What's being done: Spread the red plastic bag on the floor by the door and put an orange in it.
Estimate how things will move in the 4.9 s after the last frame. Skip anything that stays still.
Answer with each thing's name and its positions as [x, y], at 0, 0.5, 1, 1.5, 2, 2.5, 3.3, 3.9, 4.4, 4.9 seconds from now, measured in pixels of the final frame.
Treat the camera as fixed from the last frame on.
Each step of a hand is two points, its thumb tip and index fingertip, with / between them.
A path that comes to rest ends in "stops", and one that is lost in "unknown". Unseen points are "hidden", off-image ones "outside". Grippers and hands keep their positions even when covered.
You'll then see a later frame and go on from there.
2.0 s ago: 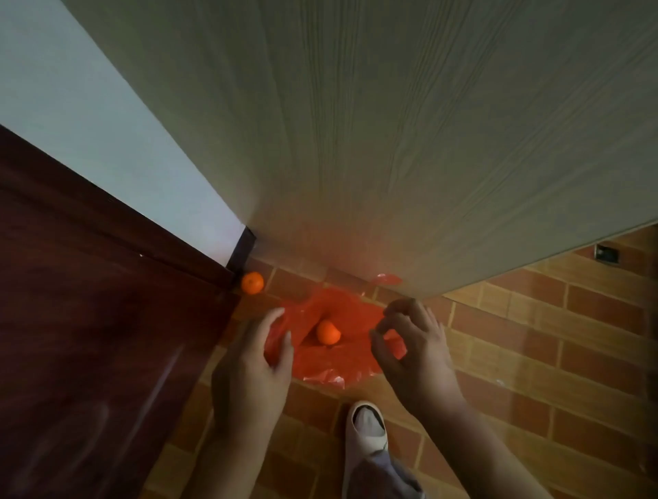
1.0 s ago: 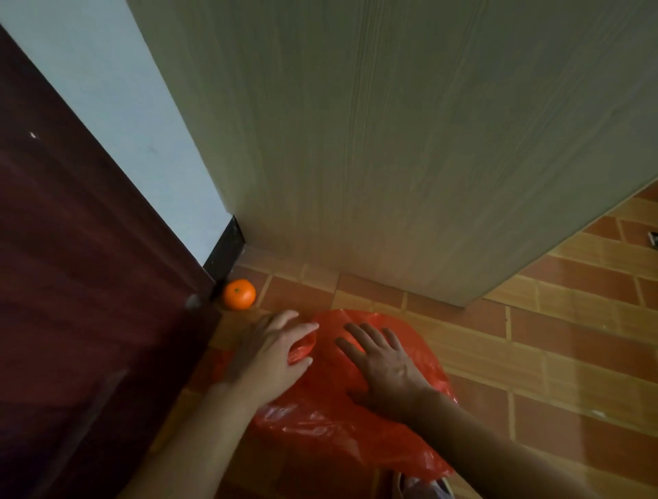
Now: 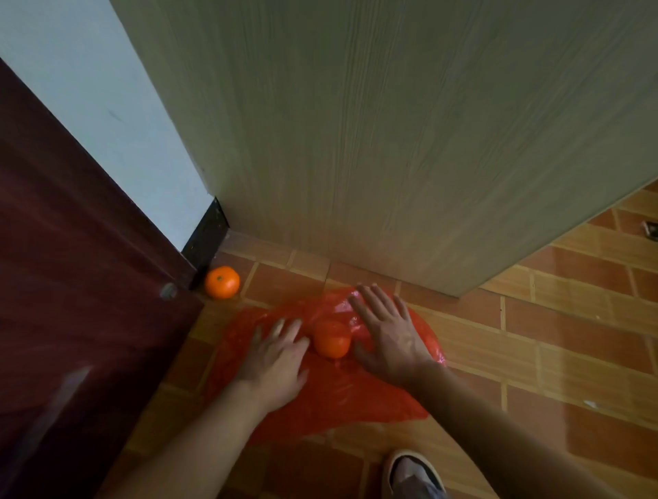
red plastic bag: [327, 365] [331, 368] [352, 361] [355, 366] [363, 369] [353, 363] [342, 361] [342, 355] stops
orange: [332, 340] [332, 340] [332, 340] [319, 327] [312, 328] [303, 329] stops
orange: [222, 282] [222, 282] [222, 282] [222, 282] [222, 282] [222, 282] [222, 282] [218, 285] [232, 277] [347, 355]
left hand: [310, 367]/[309, 337] [303, 354]/[282, 313] [332, 360]/[348, 325] [320, 337]/[311, 298] [350, 352]/[336, 319] [302, 422]/[338, 389] [306, 362]/[301, 364] [198, 398]/[205, 377] [219, 393]/[226, 372] [300, 444]/[320, 394]
right hand: [352, 340]/[350, 291] [390, 411]/[373, 401] [342, 419]/[330, 366] [392, 421]/[378, 379] [379, 353]/[373, 310] [368, 320]/[355, 288] [312, 294]/[311, 265] [232, 305]/[209, 261] [238, 300]/[222, 255] [350, 382]/[341, 327]

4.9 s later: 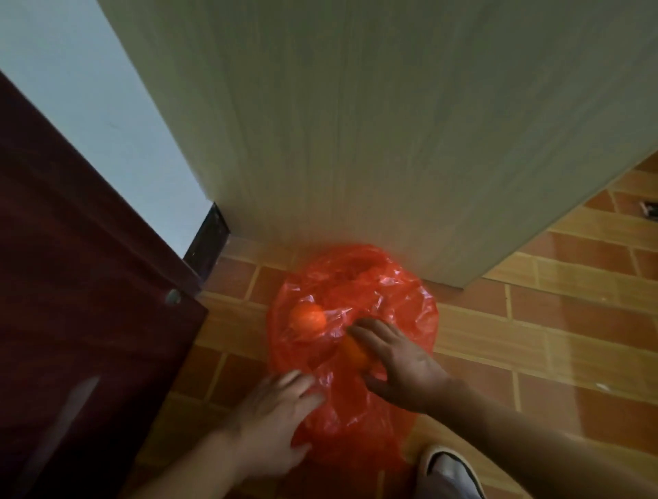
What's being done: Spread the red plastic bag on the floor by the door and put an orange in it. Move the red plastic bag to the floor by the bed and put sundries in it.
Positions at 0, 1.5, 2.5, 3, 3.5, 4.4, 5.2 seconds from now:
orange: [307, 320] [309, 304] hidden hidden hidden hidden hidden
orange: [357, 350] [331, 350] hidden hidden hidden hidden hidden
left hand: [315, 442]/[331, 390] [354, 449]/[353, 422] unknown
right hand: [362, 376]/[349, 322] [384, 298]/[385, 291] unknown

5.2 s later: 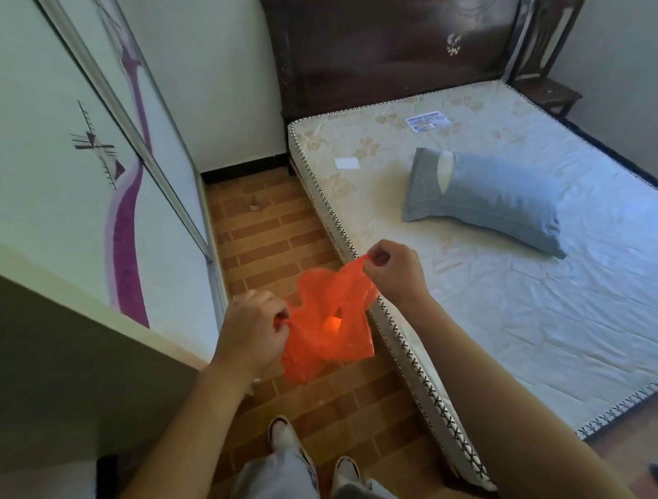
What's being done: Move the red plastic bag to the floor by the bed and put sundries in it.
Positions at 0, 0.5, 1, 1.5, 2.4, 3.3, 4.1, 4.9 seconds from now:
red plastic bag: [329, 321] [314, 262] [299, 218] [291, 216] [284, 271] [284, 294] [284, 298] [277, 296]
orange: [332, 325] [316, 262] [295, 212] [281, 211] hidden hidden hidden [291, 295]
orange: hidden hidden hidden [278, 232] hidden hidden hidden [305, 304]
left hand: [289, 320]/[290, 315] [286, 251]/[289, 248] [275, 220]/[277, 217] [274, 229]/[277, 224] [280, 283]/[284, 278] [290, 295]/[281, 285] [285, 299]/[275, 287] [269, 309]/[264, 304]
right hand: [369, 265]/[365, 262] [345, 217]/[341, 214] [328, 191]/[325, 189] [317, 205]/[317, 206] [294, 272]/[291, 262] [299, 297]/[291, 286] [282, 294]/[272, 281] [291, 269]/[282, 264]

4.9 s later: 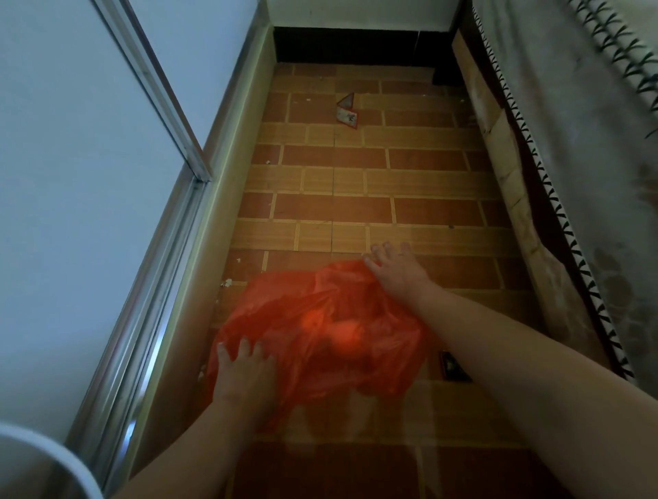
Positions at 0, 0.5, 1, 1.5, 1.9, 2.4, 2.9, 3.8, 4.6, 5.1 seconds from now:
red plastic bag: [321, 334] [328, 342] [353, 371] [376, 406] [374, 400] [372, 402] [371, 390] [364, 396] [362, 404] [361, 405]
small black box: [454, 366] [454, 366] [454, 366] [454, 366] [454, 366] hidden hidden [471, 363] [406, 380] [387, 364]
left hand: [284, 376]/[277, 347] [309, 353]/[313, 297] [313, 331]/[335, 309] [342, 344]/[339, 325] [311, 371]/[320, 331] [372, 364]/[368, 331] [356, 369]/[357, 338] [332, 359]/[334, 340] [346, 393]/[340, 351] [324, 368]/[324, 363]
right hand: [384, 273]/[364, 250] [347, 386]/[332, 329] [390, 410]/[363, 396] [397, 471]/[362, 431] [423, 379]/[397, 340] [415, 380]/[394, 345] [448, 385]/[421, 336] [471, 378]/[468, 351] [412, 390]/[407, 359] [420, 413]/[407, 395]

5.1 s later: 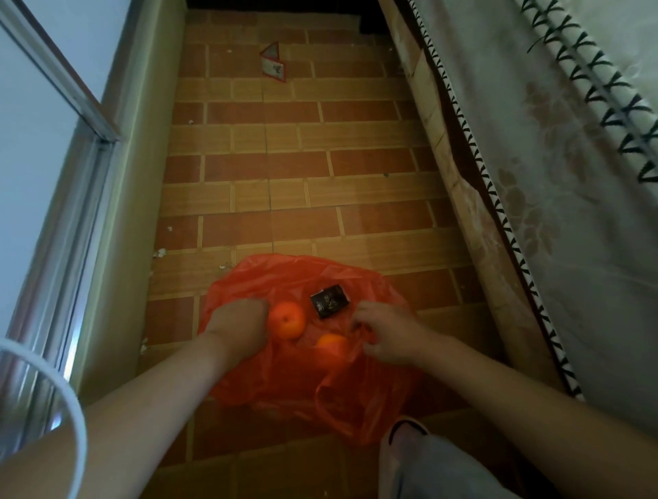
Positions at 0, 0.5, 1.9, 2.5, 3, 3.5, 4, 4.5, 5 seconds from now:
red plastic bag: [308, 345] [316, 343] [307, 326] [302, 317] hidden hidden hidden hidden hidden
orange: [287, 320] [287, 320] [287, 320] [283, 307] hidden hidden hidden hidden hidden
left hand: [269, 318]/[269, 314] [268, 284]/[258, 288] [272, 338]/[278, 332] [274, 302]/[272, 299] unknown
right hand: [362, 342]/[351, 329] [343, 389]/[340, 377] [311, 304]/[313, 288] [372, 304]/[361, 291] unknown

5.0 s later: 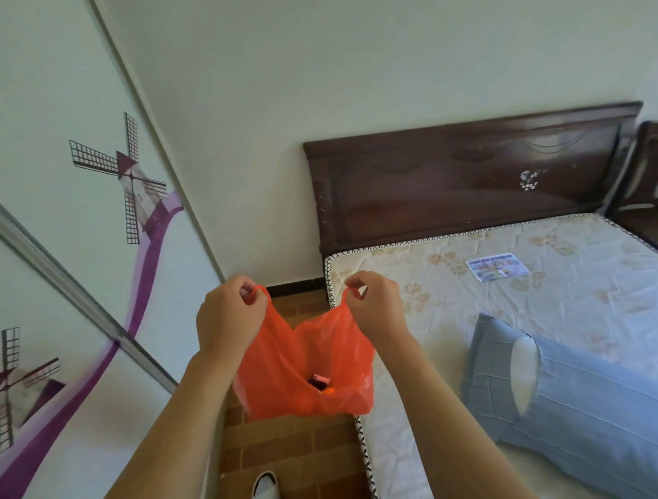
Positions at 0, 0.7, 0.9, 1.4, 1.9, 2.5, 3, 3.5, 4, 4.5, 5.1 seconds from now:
red plastic bag: [306, 365] [269, 298] [252, 272] [225, 235] [211, 237] [238, 266] [253, 295] [266, 319] [276, 346] [277, 360] [275, 354]
orange: [274, 369] [251, 309] [246, 296] [218, 251] [211, 256] [234, 283] [250, 310] [260, 334] [271, 360] stops
orange: [328, 393] [267, 305] [256, 289] [227, 245] [219, 247] [245, 278] [260, 307] [275, 336] [287, 364] stops
small black box: [319, 382] [272, 307] [247, 278] [217, 234] [208, 236] [234, 263] [249, 293] [263, 319] [275, 346] stops
left hand: [259, 291]/[256, 297] [235, 241]/[233, 245] [222, 229]/[219, 232] [190, 209]/[188, 214] [180, 208]/[179, 211] [215, 270]/[213, 271] [233, 298]/[232, 297] [250, 318]/[246, 312] [269, 330]/[268, 325] [271, 357]/[269, 342] [276, 336]/[277, 334]
right hand: [354, 291]/[346, 285] [317, 246]/[310, 242] [299, 230]/[293, 227] [265, 206]/[260, 202] [249, 199]/[244, 197] [268, 260]/[263, 258] [280, 292]/[276, 290] [282, 312]/[282, 313] [279, 337]/[277, 331] [288, 362]/[280, 350] [285, 346]/[283, 336]

